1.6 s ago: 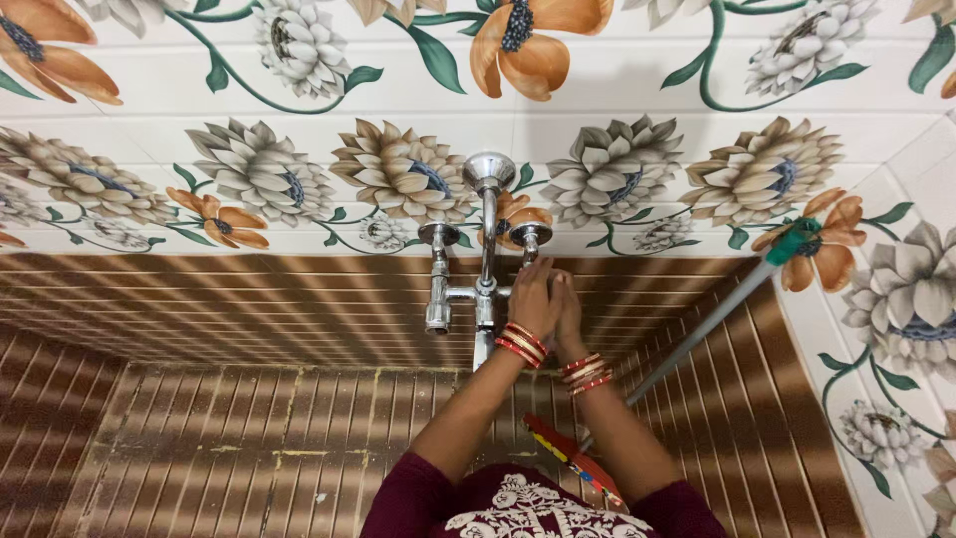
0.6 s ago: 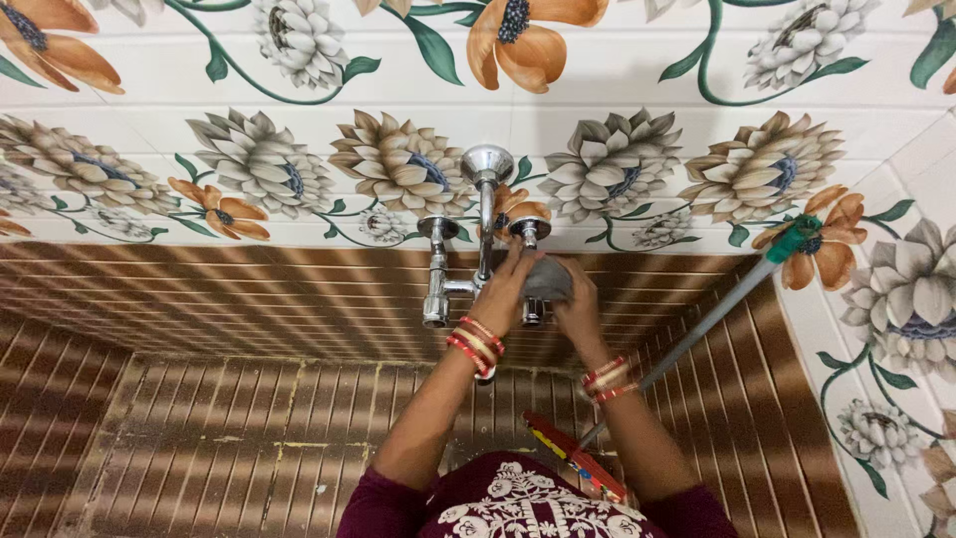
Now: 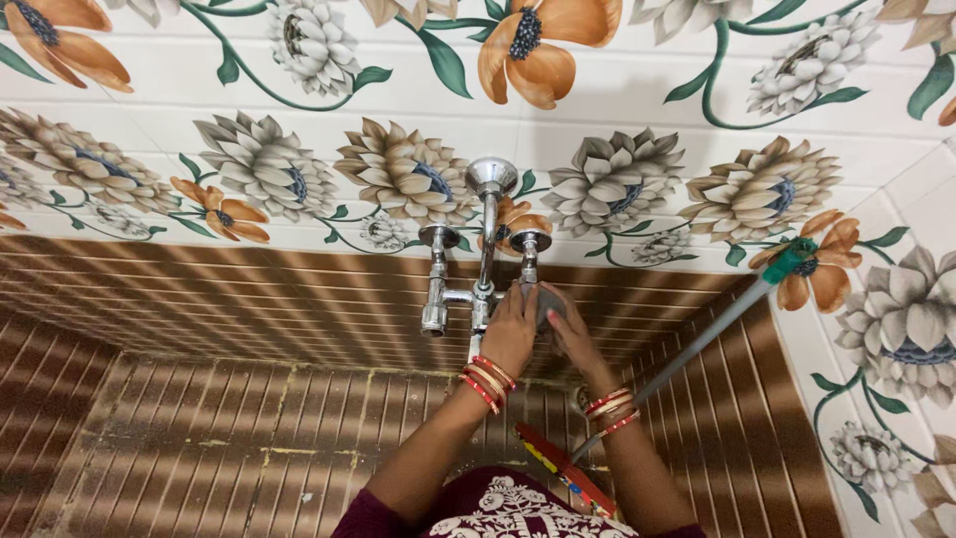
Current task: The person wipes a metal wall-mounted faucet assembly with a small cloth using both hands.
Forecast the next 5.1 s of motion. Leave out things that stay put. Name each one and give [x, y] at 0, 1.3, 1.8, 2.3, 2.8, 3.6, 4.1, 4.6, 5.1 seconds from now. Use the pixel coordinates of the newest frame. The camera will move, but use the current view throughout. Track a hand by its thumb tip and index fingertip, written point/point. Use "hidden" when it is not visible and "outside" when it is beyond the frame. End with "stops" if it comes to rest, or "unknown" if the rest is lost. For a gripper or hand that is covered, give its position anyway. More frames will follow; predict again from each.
small grey cloth: [545, 306] [531, 363] [491, 353] [491, 335] [485, 371] [470, 366] [425, 372] [393, 306] [401, 280]
left hand: [526, 327]/[528, 284] [491, 374]/[522, 351] [475, 365]/[471, 337] [479, 341]/[475, 308] [469, 381]/[472, 354] [464, 376]/[462, 353] [412, 387]/[413, 355] [382, 314]/[387, 285] [400, 286]/[399, 267]
right hand: [549, 313]/[544, 289] [526, 367]/[523, 354] [499, 354]/[497, 338] [498, 331]/[500, 313] [490, 379]/[493, 365] [471, 376]/[490, 355] [424, 390]/[447, 352] [398, 314]/[417, 295] [401, 280]/[420, 270]

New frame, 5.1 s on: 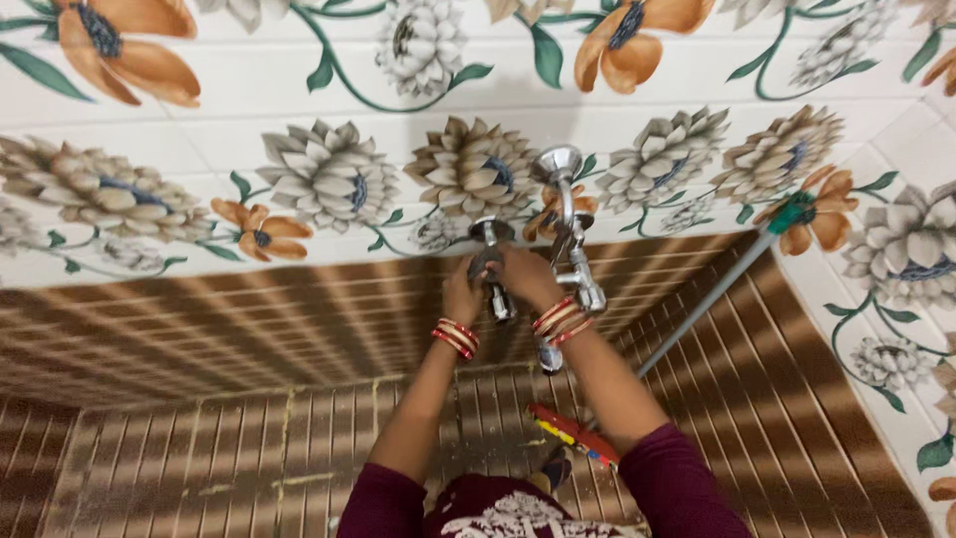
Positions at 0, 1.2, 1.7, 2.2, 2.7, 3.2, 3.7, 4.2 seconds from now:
small grey cloth: [484, 265] [543, 328] [496, 288] [479, 308] [521, 311] [521, 296] [542, 316] hidden
left hand: [482, 271]/[477, 253] [527, 338]/[549, 317] [491, 289]/[489, 271] [483, 311]/[479, 293] [506, 319]/[512, 293] [510, 294]/[518, 275] [527, 318]/[545, 292] [538, 343]/[551, 329]
right hand: [488, 264]/[500, 252] [536, 344]/[551, 322] [509, 307]/[516, 271] [491, 311]/[494, 297] [538, 330]/[538, 291] [535, 308]/[541, 287] [535, 327]/[550, 310] [514, 344]/[534, 327]

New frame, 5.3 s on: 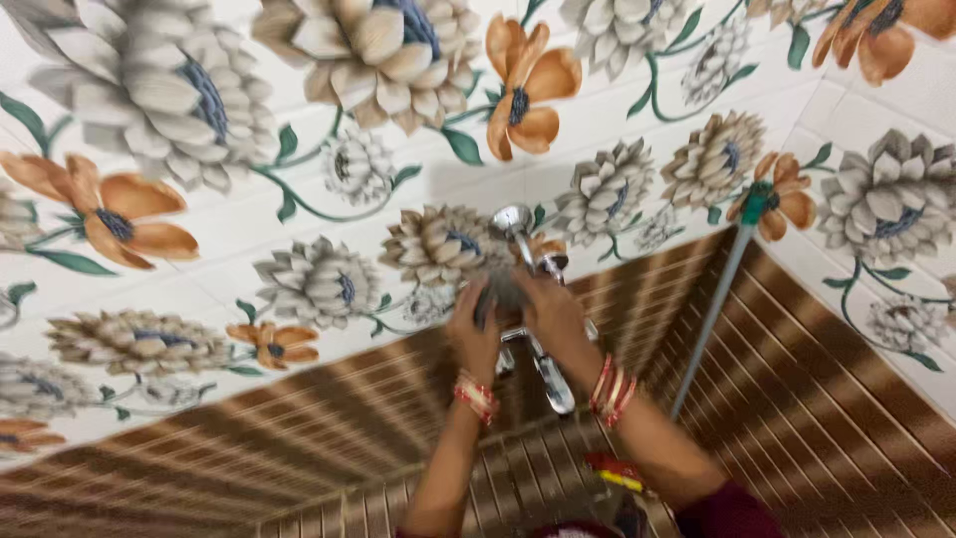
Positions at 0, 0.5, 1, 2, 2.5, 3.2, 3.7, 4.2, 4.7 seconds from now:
small grey cloth: [502, 294] [511, 229] [533, 230] [546, 305] [554, 330] [548, 310] [561, 373] [546, 372] [554, 361]
left hand: [490, 297]/[482, 276] [503, 242]/[497, 218] [521, 245]/[525, 219] [530, 321]/[535, 300] [538, 343]/[540, 318] [533, 320]/[534, 300] [550, 388]/[535, 357] [529, 368]/[535, 360] [568, 362]/[548, 353]
right hand: [529, 307]/[516, 269] [518, 236]/[511, 206] [540, 239]/[540, 215] [561, 316]/[552, 290] [566, 338]/[558, 309] [561, 317]/[552, 292] [562, 384]/[564, 352] [547, 363]/[547, 352] [571, 353]/[563, 355]

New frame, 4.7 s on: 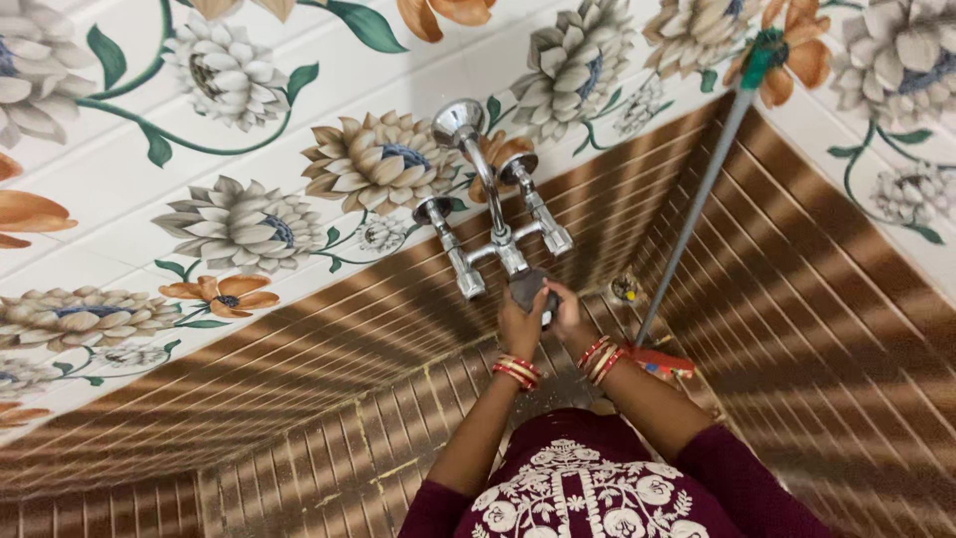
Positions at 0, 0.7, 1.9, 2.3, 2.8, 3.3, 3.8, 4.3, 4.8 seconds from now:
small grey cloth: [530, 290] [538, 335] [516, 302] [540, 324] [540, 312] [529, 311] [540, 313] [531, 321] [512, 305]
left hand: [544, 291]/[523, 282] [539, 340]/[517, 313] [499, 304]/[521, 302] [525, 325]/[516, 315] [533, 310]/[506, 285] [500, 264]/[499, 252] [552, 311]/[504, 287] [549, 337]/[530, 316] [503, 295]/[524, 291]
right hand: [549, 278]/[542, 281] [546, 319]/[547, 311] [503, 317]/[520, 285] [538, 326]/[543, 305] [550, 297]/[538, 304] [527, 261]/[517, 251] [545, 297]/[525, 295] [533, 316]/[537, 299] [494, 303]/[516, 308]

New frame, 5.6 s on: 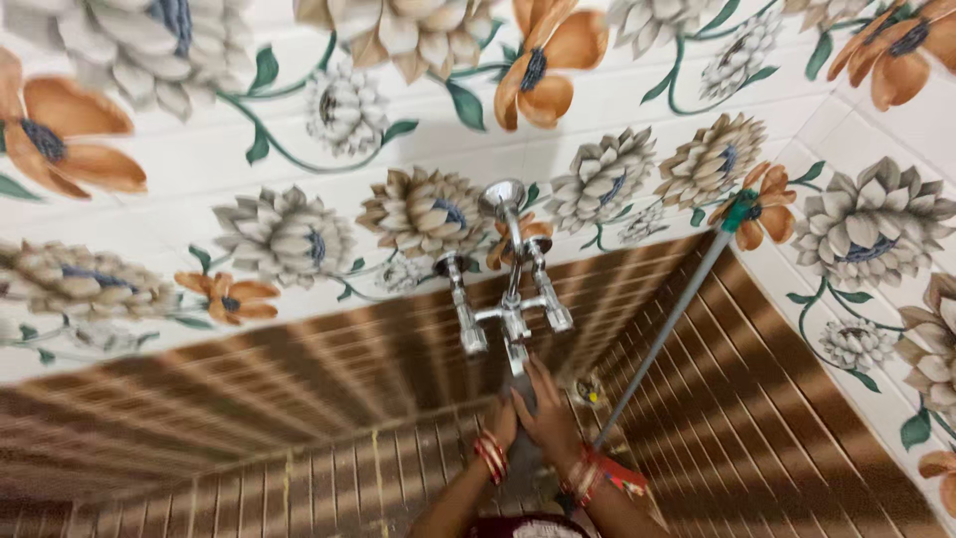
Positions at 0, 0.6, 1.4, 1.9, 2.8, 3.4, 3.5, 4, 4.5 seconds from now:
small grey cloth: [521, 398] [585, 342] [575, 265] [552, 239] [559, 267] [584, 278] [580, 284] [564, 313] [548, 341]
left hand: [513, 386]/[519, 405] [593, 381]/[559, 320] [568, 280]/[554, 256] [544, 263]/[521, 252] [569, 273]/[563, 261] [587, 286]/[577, 268] [599, 283]/[582, 271] [593, 332]/[597, 322] [547, 345]/[543, 338]
right hand: [515, 396]/[527, 362] [590, 330]/[591, 308] [576, 273]/[571, 264] [563, 252]/[567, 235] [578, 271]/[559, 275] [589, 283]/[576, 283] [572, 289]/[563, 291] [570, 339]/[562, 341] [547, 345]/[546, 340]

